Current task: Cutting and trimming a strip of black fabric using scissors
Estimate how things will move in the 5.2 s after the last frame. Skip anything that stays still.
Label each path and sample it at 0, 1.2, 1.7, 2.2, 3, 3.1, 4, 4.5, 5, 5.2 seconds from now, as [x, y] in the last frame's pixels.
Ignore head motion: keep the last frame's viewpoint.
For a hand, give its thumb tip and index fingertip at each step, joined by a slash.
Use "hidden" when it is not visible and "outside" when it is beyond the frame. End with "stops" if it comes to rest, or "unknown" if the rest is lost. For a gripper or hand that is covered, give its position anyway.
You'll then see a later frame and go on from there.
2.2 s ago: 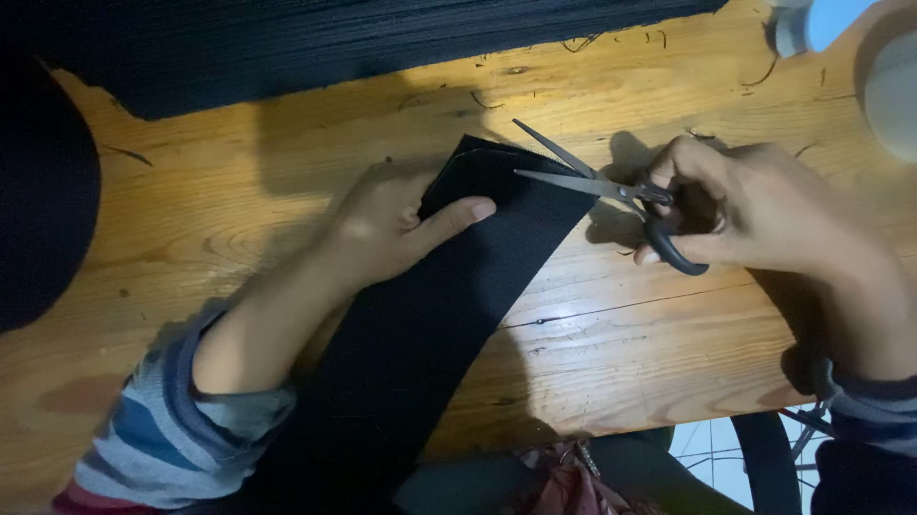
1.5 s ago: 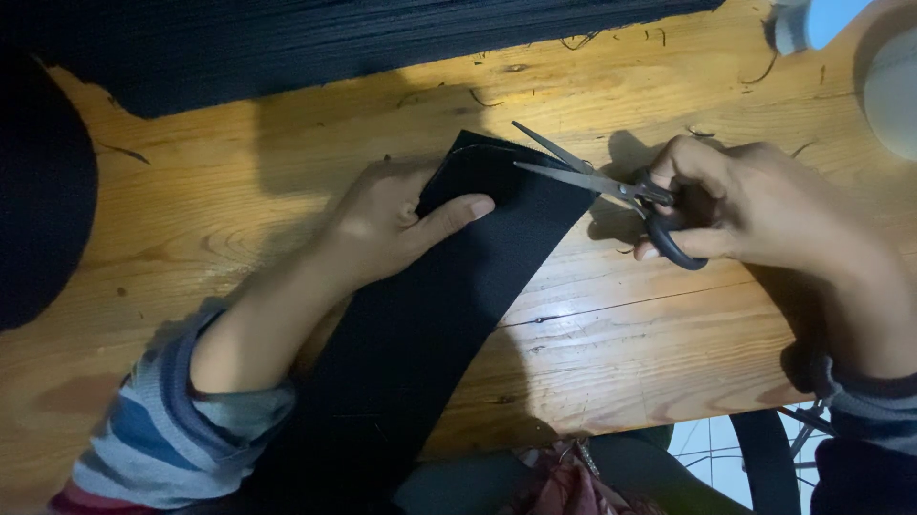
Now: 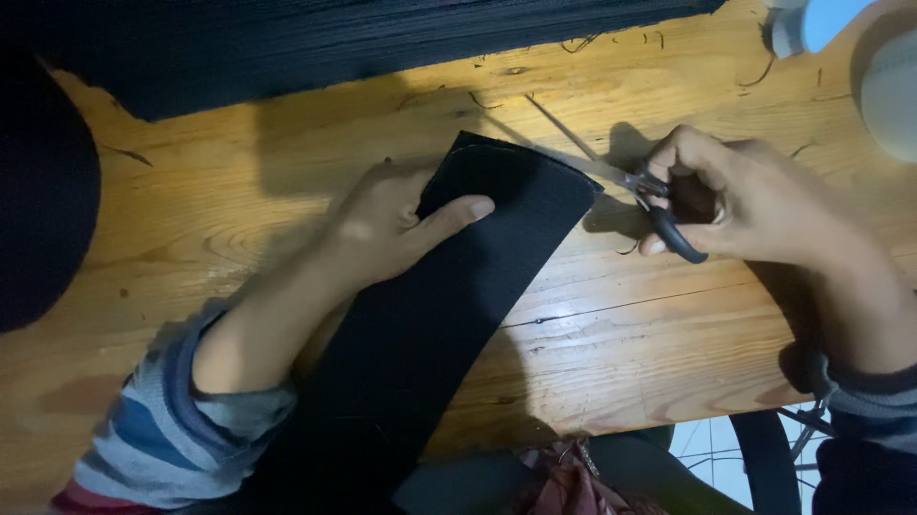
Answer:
left hand: [481, 203]/[439, 216] [470, 193]/[451, 197] [471, 191]/[450, 189] [472, 193]/[439, 200] [473, 194]/[444, 200] [476, 199]/[450, 198] [477, 203]/[436, 211] [476, 199]/[444, 205] [479, 208]/[443, 214] [479, 205]/[449, 212]
right hand: [650, 254]/[661, 186] [647, 260]/[664, 192] [646, 261]/[663, 190] [644, 258]/[663, 194] stops

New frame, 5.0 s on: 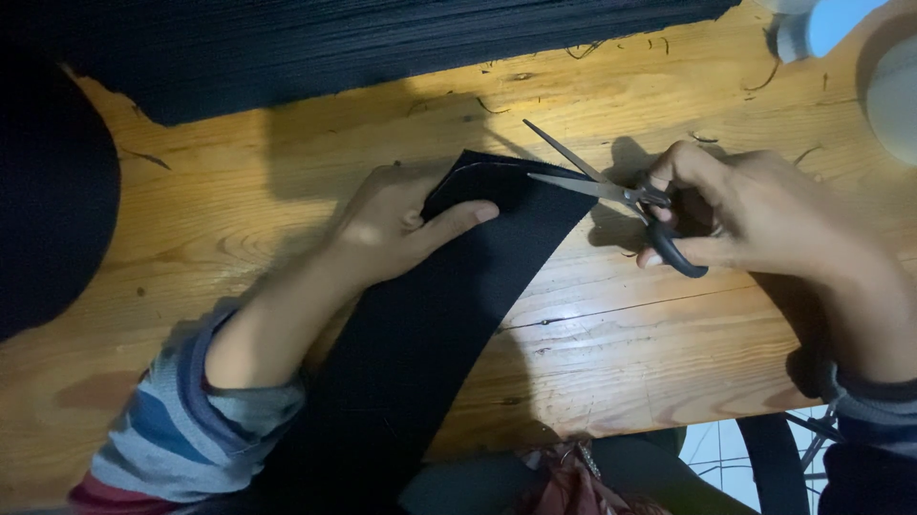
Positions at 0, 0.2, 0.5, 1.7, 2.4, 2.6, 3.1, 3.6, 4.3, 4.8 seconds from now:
black-handled scissors: [629, 196] [628, 196] [630, 195] [629, 200] [625, 201] [624, 203] [623, 197] [618, 202] stops
left hand: [486, 210]/[451, 216] [486, 207]/[457, 215] [483, 207]/[461, 210] [485, 212]/[456, 216] [489, 212]/[466, 216] [489, 212]/[465, 220] [487, 209]/[463, 212] [490, 209]/[470, 216] [486, 212]/[484, 207] [488, 213]/[487, 199]

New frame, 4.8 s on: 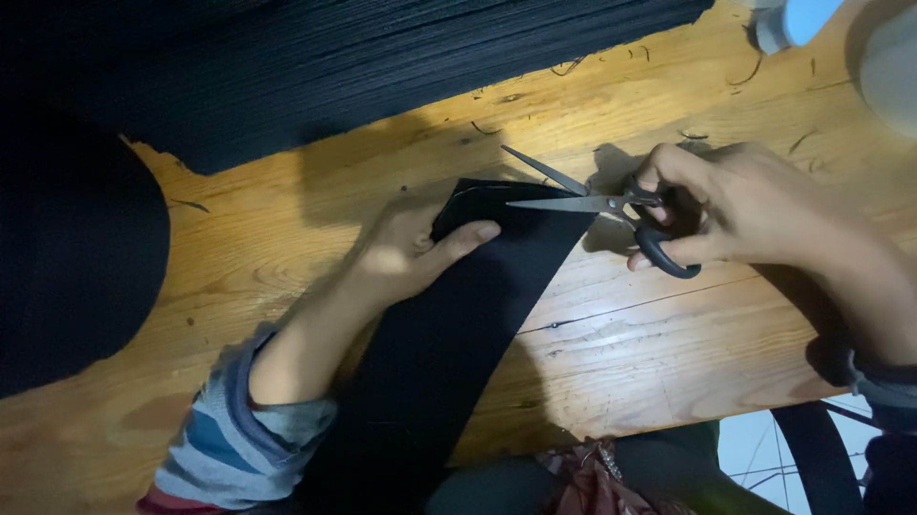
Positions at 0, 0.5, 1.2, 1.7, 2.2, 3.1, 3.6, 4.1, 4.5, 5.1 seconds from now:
black-handled scissors: [613, 206] [612, 202] [614, 206] [611, 207] [613, 210] [643, 149] [667, 95] [643, 91] [596, 89] [653, 96]
strip of black fabric: [444, 338] [446, 342] [445, 341] [445, 342] [445, 343] [446, 338] [442, 341] [457, 321] [456, 312] [446, 348]
left hand: [486, 227]/[488, 214] [490, 229]/[489, 195] [491, 231]/[498, 206] [494, 234]/[496, 195] [497, 236]/[500, 221] [493, 232]/[488, 221] [494, 228]/[466, 232] [507, 197]/[483, 196] [492, 181]/[474, 185] [488, 219]/[474, 207]
right hand: [641, 271]/[657, 198] [635, 264]/[653, 191] [639, 271]/[657, 201] [634, 269]/[653, 191] [641, 269]/[663, 203] [655, 217]/[649, 181] [637, 158]/[662, 129] [623, 140]/[650, 112] [594, 138]/[616, 106] [629, 151]/[657, 129]

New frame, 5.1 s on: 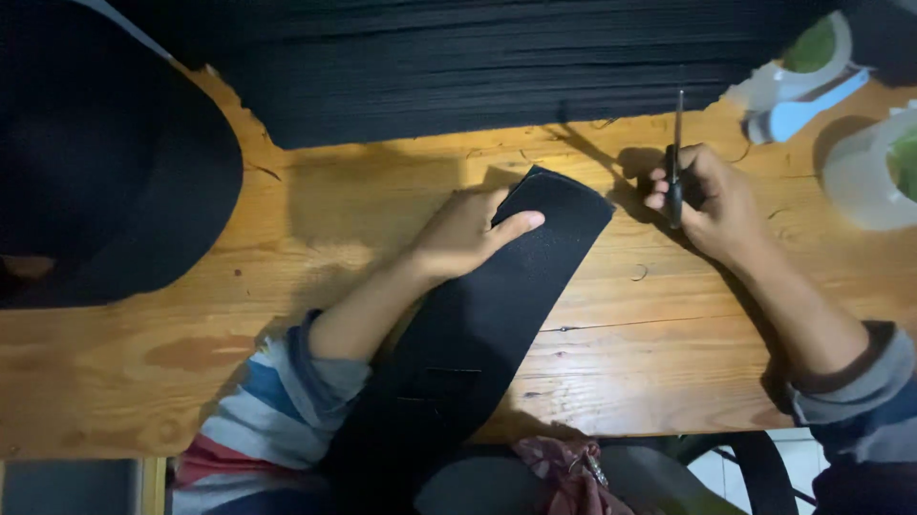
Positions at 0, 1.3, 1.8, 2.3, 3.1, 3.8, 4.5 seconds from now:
black-handled scissors: [676, 157] [691, 202] [664, 214] [664, 216] [653, 223] [652, 249] [645, 257]
strip of black fabric: [470, 322] [492, 329] [492, 322] [498, 319] [496, 322] [494, 313] [493, 314]
left hand: [538, 216]/[518, 210] [562, 234]/[544, 230] [566, 241]/[546, 226] [552, 236]/[551, 227] [557, 253]/[537, 246] [546, 248]/[541, 235] [547, 246]/[532, 243]
right hand: [649, 196]/[674, 183] [631, 246]/[656, 203] [618, 249]/[647, 213] [624, 249]/[651, 229] [627, 258]/[654, 229] [671, 302]/[664, 274] [671, 313]/[680, 284]

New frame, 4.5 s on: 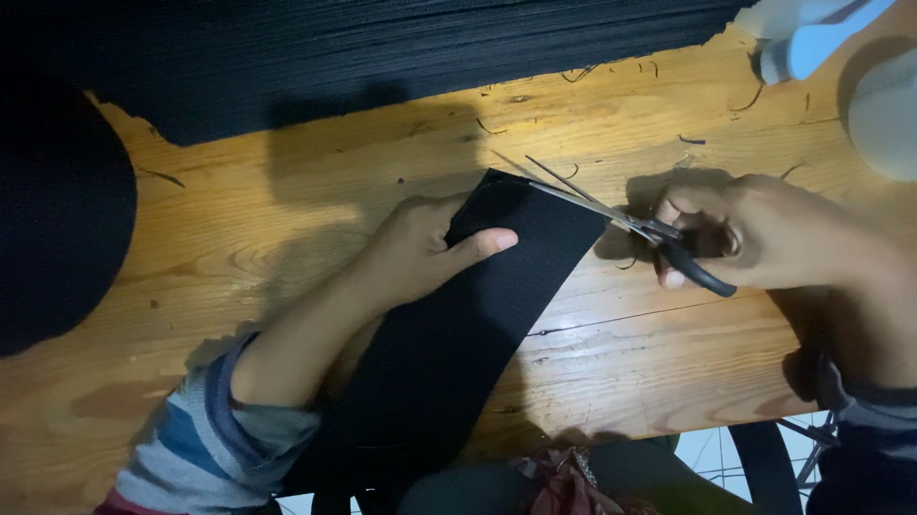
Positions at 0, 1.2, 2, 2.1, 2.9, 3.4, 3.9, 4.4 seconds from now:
black-handled scissors: [630, 223] [624, 228] [624, 226] [624, 224] [617, 227] [615, 227] stops
left hand: [504, 239]/[491, 232] [508, 246]/[478, 243] [506, 247]/[485, 239] [506, 249]/[491, 230] [508, 252]/[496, 232] [512, 252]/[494, 242] [510, 253]/[506, 228] [512, 256]/[521, 216]
right hand: [666, 289]/[675, 251] [652, 291]/[668, 239] [654, 284]/[670, 235] [651, 283]/[669, 246] [637, 288]/[652, 235] [635, 289]/[651, 242] [633, 289]/[651, 243] [626, 289]/[651, 239]

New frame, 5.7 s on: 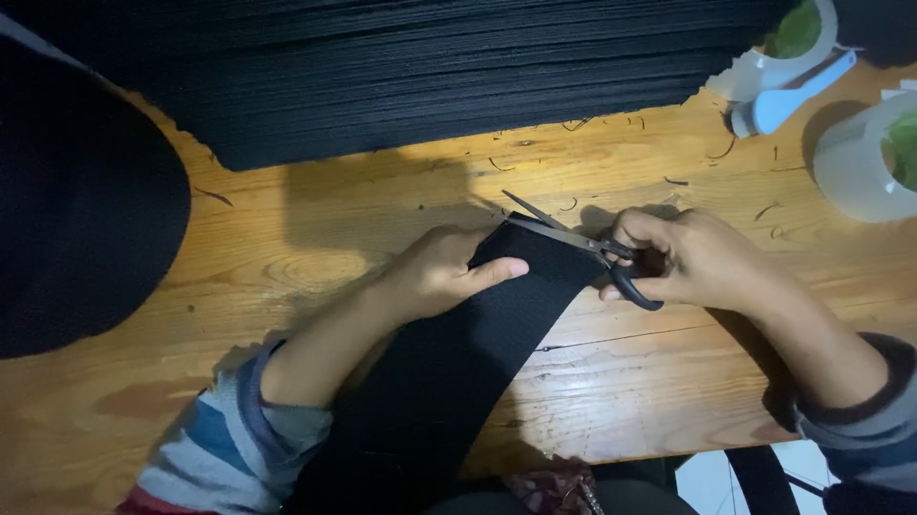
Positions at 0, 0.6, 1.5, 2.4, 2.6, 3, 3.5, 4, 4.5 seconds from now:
left hand: [518, 266]/[516, 254] [522, 266]/[535, 241] [524, 272]/[524, 257] [527, 275]/[523, 246] [527, 278]/[501, 263] [525, 280]/[500, 265] [526, 282]/[514, 261] stops

